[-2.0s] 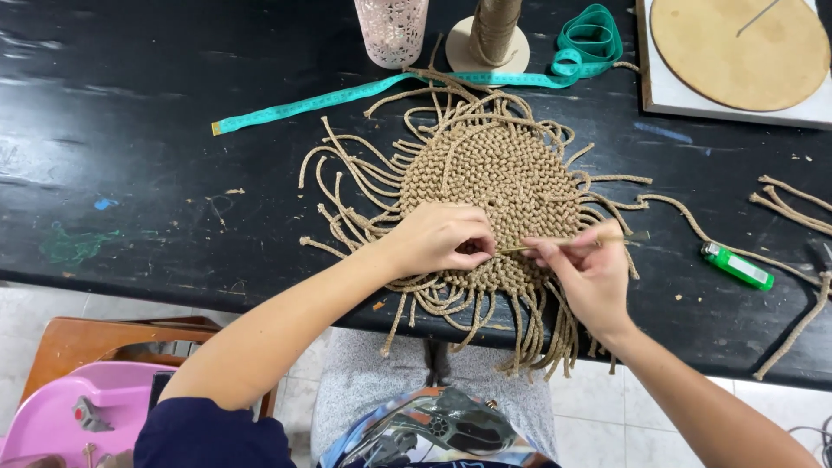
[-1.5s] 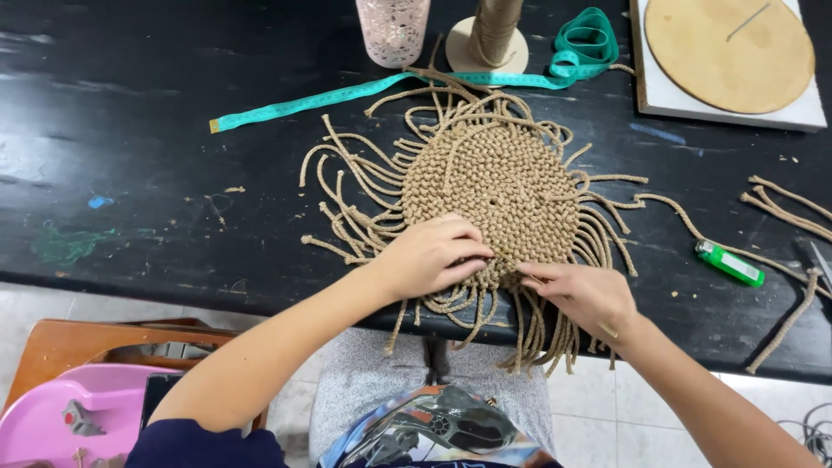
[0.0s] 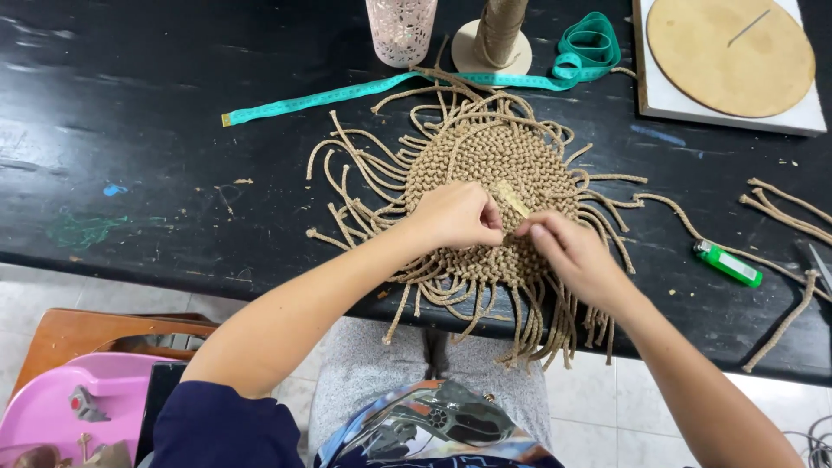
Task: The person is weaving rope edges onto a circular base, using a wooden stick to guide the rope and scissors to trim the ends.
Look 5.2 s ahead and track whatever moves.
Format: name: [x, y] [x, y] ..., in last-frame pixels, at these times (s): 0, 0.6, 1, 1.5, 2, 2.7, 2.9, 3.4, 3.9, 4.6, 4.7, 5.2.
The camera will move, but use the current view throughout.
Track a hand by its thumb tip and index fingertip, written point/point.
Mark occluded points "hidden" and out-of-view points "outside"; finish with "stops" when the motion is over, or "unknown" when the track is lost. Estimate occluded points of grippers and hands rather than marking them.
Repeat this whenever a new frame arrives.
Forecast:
thin golden stick (crochet hook): [533, 217] [535, 239] [536, 243] [543, 264] [517, 283] [585, 269] [595, 267] [647, 233] [582, 175] [487, 174] [485, 176] [475, 202]
left hand: [506, 241]/[494, 238] [497, 238]/[486, 238] [500, 235]/[498, 219] [494, 222]/[501, 222] [479, 253]/[485, 231] [489, 328]/[517, 265] [485, 330]/[519, 269] [487, 260]/[500, 213] [491, 247]/[487, 232] [485, 247]/[479, 245] stops
right hand: [535, 228]/[521, 225] [516, 261]/[513, 244] [515, 262]/[513, 244] [524, 279]/[522, 268] [507, 284]/[515, 280] [559, 281]/[559, 273] [570, 273]/[570, 270] [625, 239]/[591, 248] [554, 201]/[545, 190] [482, 196]/[476, 183] [481, 198]/[473, 184] [472, 205]/[446, 174]

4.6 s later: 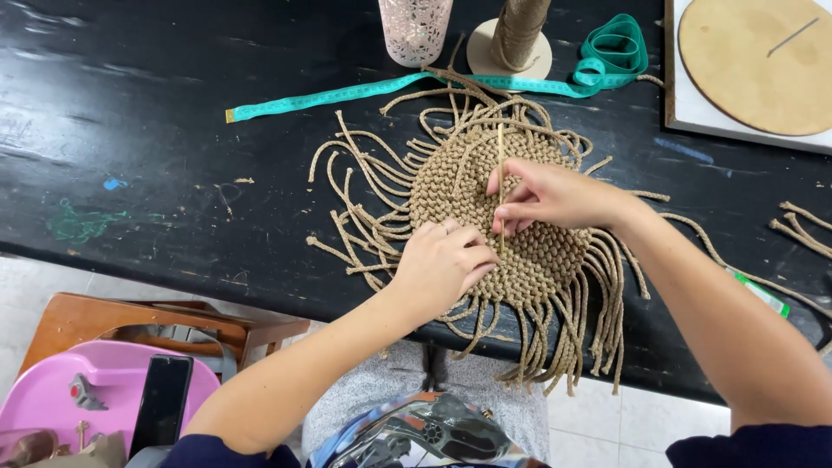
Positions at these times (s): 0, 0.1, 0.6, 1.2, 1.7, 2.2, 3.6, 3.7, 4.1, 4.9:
thin golden stick (crochet hook): [501, 189] [498, 190] [487, 218] [518, 193] [550, 222] [568, 217] [574, 235] [575, 235] [587, 260] [614, 302]
left hand: [494, 264]/[488, 261] [494, 265]/[487, 262] [493, 265]/[486, 263] [496, 259]/[492, 256] [496, 247]/[494, 249] [504, 250]/[503, 249] stops
right hand: [494, 212]/[488, 197] [493, 214]/[485, 197] [483, 221]/[458, 185] [508, 218]/[502, 198] [530, 236]/[543, 219] [537, 235]/[557, 214] [552, 243]/[571, 232] [552, 244]/[572, 232] [556, 259]/[585, 254] [563, 270]/[596, 279]

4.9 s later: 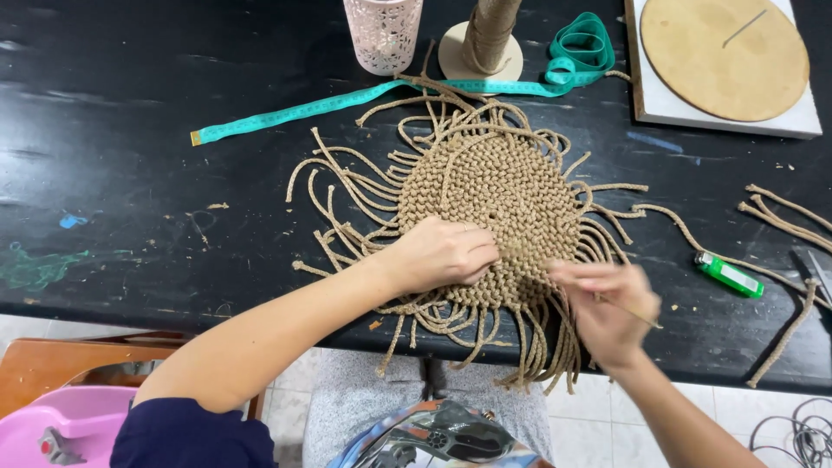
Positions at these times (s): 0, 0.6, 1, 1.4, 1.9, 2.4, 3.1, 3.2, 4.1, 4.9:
thin golden stick (crochet hook): [603, 298] [604, 223] [579, 215] [528, 186] [508, 187] [503, 194] [555, 213] [560, 214] [567, 225] [613, 211]
left hand: [488, 256]/[494, 253] [506, 268]/[506, 239] [486, 262]/[485, 253] [479, 264]/[475, 262] [478, 260]/[474, 264] [477, 261]/[471, 263] [489, 244]/[487, 244] [492, 236]/[493, 243] [495, 253]/[493, 250] [506, 259]/[503, 237]
right hand: [551, 270]/[584, 277] [577, 240]/[584, 220] [559, 230]/[564, 217] [519, 203]/[525, 172] [499, 205]/[499, 180] [497, 214]/[490, 197] [535, 228]/[551, 208] [541, 228]/[560, 207] [550, 232]/[571, 216] [592, 215]/[623, 204]

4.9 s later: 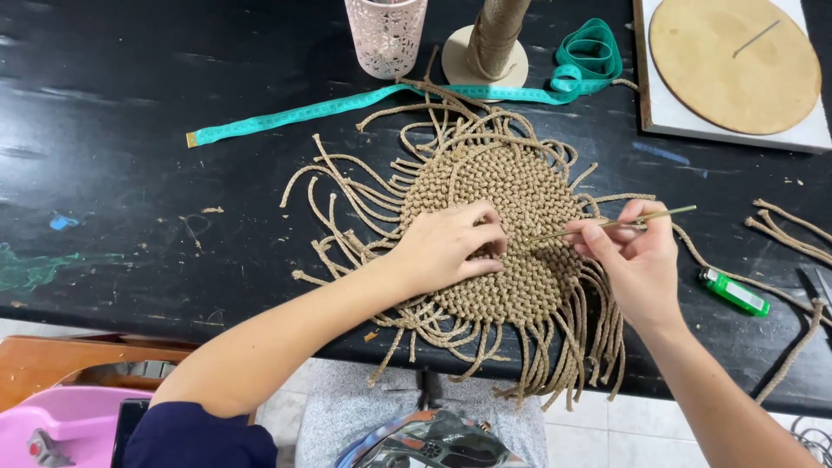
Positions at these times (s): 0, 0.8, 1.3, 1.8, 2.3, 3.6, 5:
thin golden stick (crochet hook): [615, 224] [516, 190] [489, 192] [479, 204] [511, 199] [560, 218] [572, 230]
left hand: [505, 271]/[502, 248] [481, 268]/[475, 264] [482, 267]/[475, 263] [480, 266]/[476, 262] [481, 266]/[478, 261] [502, 255]/[500, 254] [506, 255]/[510, 254]
right hand: [594, 227]/[625, 217] [506, 207]/[507, 186] [484, 215]/[465, 193] [479, 216]/[465, 204] [509, 216]/[499, 201] [542, 230]/[560, 213] [558, 235]/[583, 222]

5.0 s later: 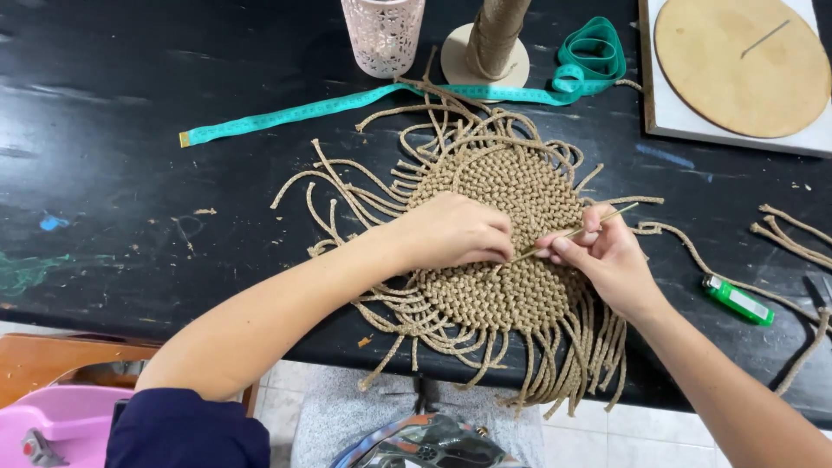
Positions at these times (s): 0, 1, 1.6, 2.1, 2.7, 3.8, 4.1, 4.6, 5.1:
thin golden stick (crochet hook): [573, 234] [583, 248] [581, 248] [584, 242] [590, 206] [534, 349] [563, 332] [609, 276] [670, 220]
left hand: [505, 258]/[510, 258] [499, 255]/[509, 249] [497, 256]/[501, 249] [495, 262]/[499, 252] [515, 269]/[515, 236] [485, 359]/[528, 299] [491, 387]/[531, 316] [499, 399]/[539, 323] [479, 257]/[491, 256]
right hand: [560, 239]/[585, 226] [564, 251]/[598, 246] [566, 249]/[602, 246] [576, 241]/[603, 232] [587, 232]/[563, 221] [525, 343]/[530, 331] [541, 344]/[542, 326] [609, 295]/[586, 285] [638, 240]/[608, 245]

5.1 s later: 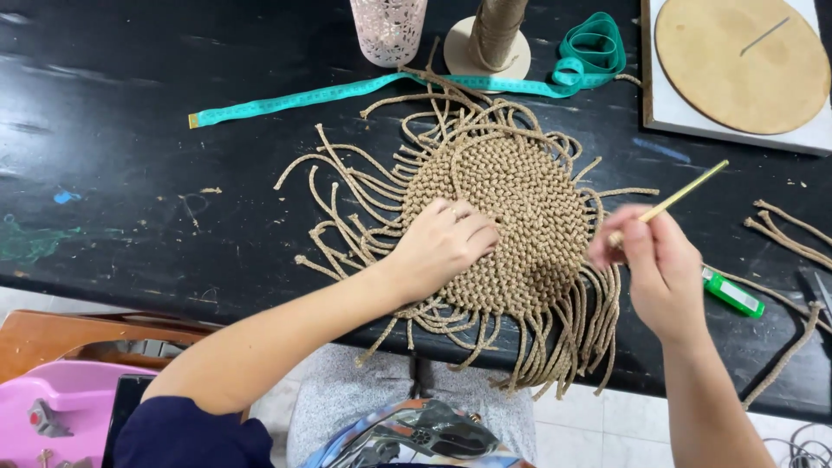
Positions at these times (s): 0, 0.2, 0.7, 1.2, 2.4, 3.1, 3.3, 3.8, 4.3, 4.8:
thin golden stick (crochet hook): [666, 203] [600, 192] [544, 178] [525, 176] [503, 171] [528, 190] [529, 191] [563, 208] [566, 208] [560, 222]
left hand: [479, 241]/[491, 240] [479, 241]/[491, 234] [477, 239]/[482, 241] [473, 236]/[479, 244] [480, 241]/[484, 245] [493, 241]/[487, 234] stops
right hand: [634, 222]/[605, 228] [582, 207]/[568, 199] [526, 193]/[531, 181] [504, 199]/[509, 186] [490, 202]/[487, 190] [509, 198]/[518, 189] [509, 197]/[519, 191] [534, 217]/[546, 207] [545, 216]/[555, 203] [547, 222]/[556, 211]

